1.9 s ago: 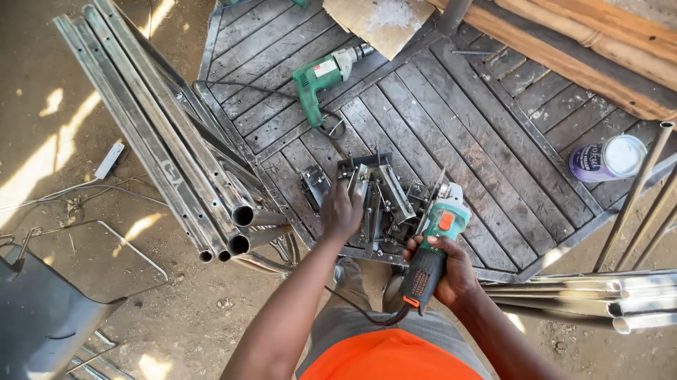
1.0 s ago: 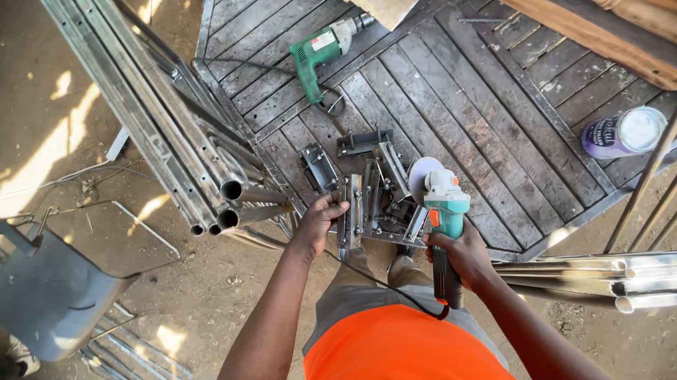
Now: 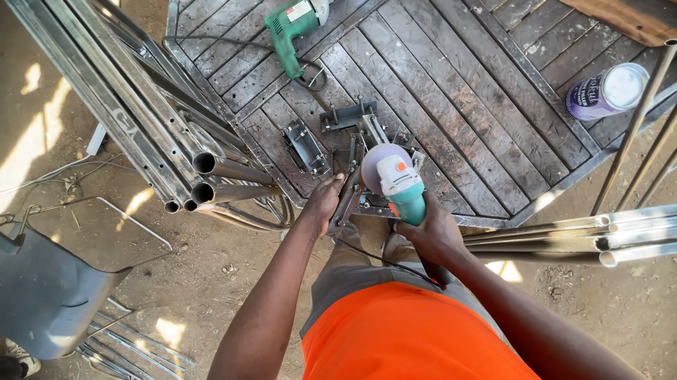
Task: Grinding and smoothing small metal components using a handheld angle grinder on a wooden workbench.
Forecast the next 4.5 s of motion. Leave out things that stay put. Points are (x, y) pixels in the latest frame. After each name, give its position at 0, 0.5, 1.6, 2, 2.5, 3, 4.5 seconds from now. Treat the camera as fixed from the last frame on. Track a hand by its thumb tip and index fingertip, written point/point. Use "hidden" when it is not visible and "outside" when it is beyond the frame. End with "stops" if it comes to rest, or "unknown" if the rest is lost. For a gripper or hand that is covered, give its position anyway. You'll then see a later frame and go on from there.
metal bracket with bolts: (345, 201) (344, 196) (347, 180) (350, 180) (347, 174) (348, 169) (354, 179)
left hand: (333, 176)/(340, 182) (331, 173)/(342, 180) (344, 179)/(342, 182) (342, 185)/(341, 183) (340, 180)/(339, 177) (341, 173)/(340, 174) (342, 163)/(350, 168)

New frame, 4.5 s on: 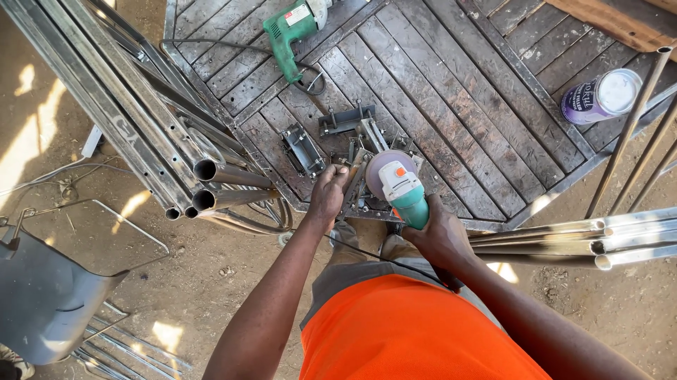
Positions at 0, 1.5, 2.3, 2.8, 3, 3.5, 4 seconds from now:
teal angle grinder: (408, 203) (414, 191) (425, 194) (418, 194) (416, 198) (414, 200) (411, 216)
metal bracket with bolts: (353, 184) (354, 190) (352, 186) (358, 204) (358, 208) (354, 213) (356, 187)
left hand: (342, 168)/(350, 173) (341, 165)/(349, 167) (344, 170)/(346, 171) (359, 181)/(363, 177) (364, 189)/(366, 184) (359, 194)/(365, 188) (348, 173)/(353, 167)
right hand: (403, 230)/(422, 211) (409, 220)/(427, 201) (416, 224)/(437, 206) (414, 223)/(430, 201) (414, 225)/(428, 202) (414, 228)/(426, 204) (408, 248)/(421, 222)

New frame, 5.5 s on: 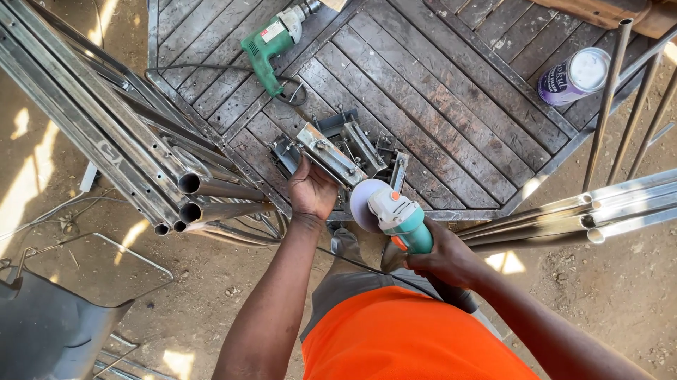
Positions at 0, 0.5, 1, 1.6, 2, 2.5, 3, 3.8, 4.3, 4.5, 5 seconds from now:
teal angle grinder: (407, 226) (406, 232) (407, 228) (402, 225) (405, 216) (407, 213) (413, 199) (413, 190) (407, 207) (402, 201) (402, 205)
metal bracket with bolts: (330, 157) (327, 153) (327, 149) (324, 147) (326, 141) (322, 140) (315, 140) (326, 136) (321, 136) (326, 136) (332, 137)
left hand: (304, 155)/(307, 142) (299, 153)/(306, 141) (301, 150)/(309, 136) (297, 146)/(307, 129) (295, 140)/(307, 124) (295, 139)/(305, 121) (294, 140)/(301, 126) (305, 132)/(311, 133) (300, 132)/(305, 134) (305, 131)/(310, 139) (314, 127)/(317, 138)
right hand: (405, 266)/(406, 231) (404, 270)/(403, 244) (405, 267)/(403, 245) (406, 269)/(400, 245) (405, 254)/(403, 227) (407, 254)/(404, 230) (410, 241)/(410, 219) (408, 225)/(424, 196) (407, 242)/(419, 211) (405, 238)/(414, 207) (407, 240)/(414, 208)

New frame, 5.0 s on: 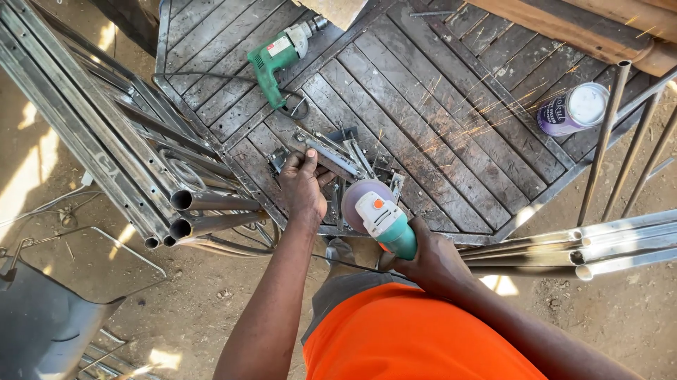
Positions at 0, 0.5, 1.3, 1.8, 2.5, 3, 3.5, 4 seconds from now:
teal angle grinder: (392, 230) (394, 232) (393, 239) (393, 243) (397, 242) (419, 218) (416, 219) (414, 223)
metal bracket with bolts: (328, 158) (331, 161) (330, 168) (329, 169) (319, 175) (315, 190) (327, 199) (320, 190)
left hand: (311, 148)/(314, 158) (313, 150)/(315, 162) (311, 156)/(313, 165) (311, 161)/(313, 169) (300, 167)/(302, 173) (325, 192)/(313, 180) (321, 220)/(331, 201) (316, 198)/(308, 205)
right hand: (395, 266)/(404, 234) (396, 267)/(406, 235) (398, 277)/(406, 242) (396, 280)/(404, 245) (402, 278)/(410, 245) (406, 248)/(427, 227) (399, 251)/(417, 233) (397, 254)/(416, 240)

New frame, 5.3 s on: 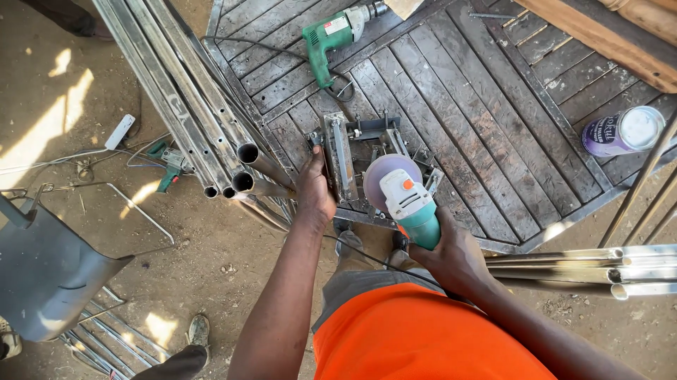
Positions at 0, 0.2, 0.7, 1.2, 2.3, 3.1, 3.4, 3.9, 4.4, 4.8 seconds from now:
teal angle grinder: (417, 215) (416, 217) (416, 220) (419, 220) (438, 206) (456, 204) (462, 201) (430, 180) (413, 205) (426, 221)
metal bracket with bolts: (340, 157) (343, 157) (349, 158) (353, 163) (368, 194) (385, 206) (369, 203) (225, 271) (272, 339) (266, 348)
left hand: (323, 134)/(327, 140) (324, 142)/(327, 144) (328, 145)/(336, 148) (333, 150)/(330, 154) (350, 174)/(349, 177) (375, 185)/(375, 194) (351, 183)/(341, 186) (194, 291)/(197, 269) (248, 345)/(267, 343) (238, 355)/(265, 339)
right hand: (409, 248)/(428, 222) (408, 249)/(425, 222) (410, 252)/(428, 221) (412, 253)/(429, 222) (430, 245)/(445, 215) (450, 239)/(465, 210) (437, 225)/(459, 196) (406, 189)/(420, 183) (385, 216)/(401, 213) (405, 227)/(410, 224)

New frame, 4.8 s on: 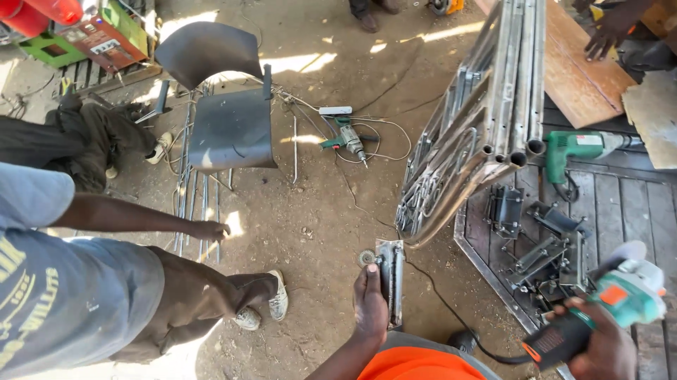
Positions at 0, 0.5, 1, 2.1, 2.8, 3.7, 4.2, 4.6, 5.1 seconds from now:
teal angle grinder: (603, 309) (625, 359) (644, 342) (655, 341) (662, 325) outside outside outside (675, 374)
metal bracket with bolts: (389, 282) (416, 293) (477, 287) (503, 246) (502, 254) (610, 294) (543, 280) (522, 273) (519, 277)
left hand: (370, 266)/(391, 275) (396, 275)/(412, 289) (465, 264)/(453, 264) (488, 224)/(505, 235) (500, 224)/(480, 228) (645, 337)/(618, 329) (559, 283)/(559, 289) (535, 272)/(536, 279) (531, 270)/(534, 282)
right hand: (574, 299)/(578, 301) (605, 347)/(601, 346) (618, 329)/(622, 331) (610, 336)/(618, 327) (612, 314)/(633, 312) outside/(665, 304) (662, 344)/(656, 348) (663, 362)/(664, 364) (658, 352)/(656, 354)

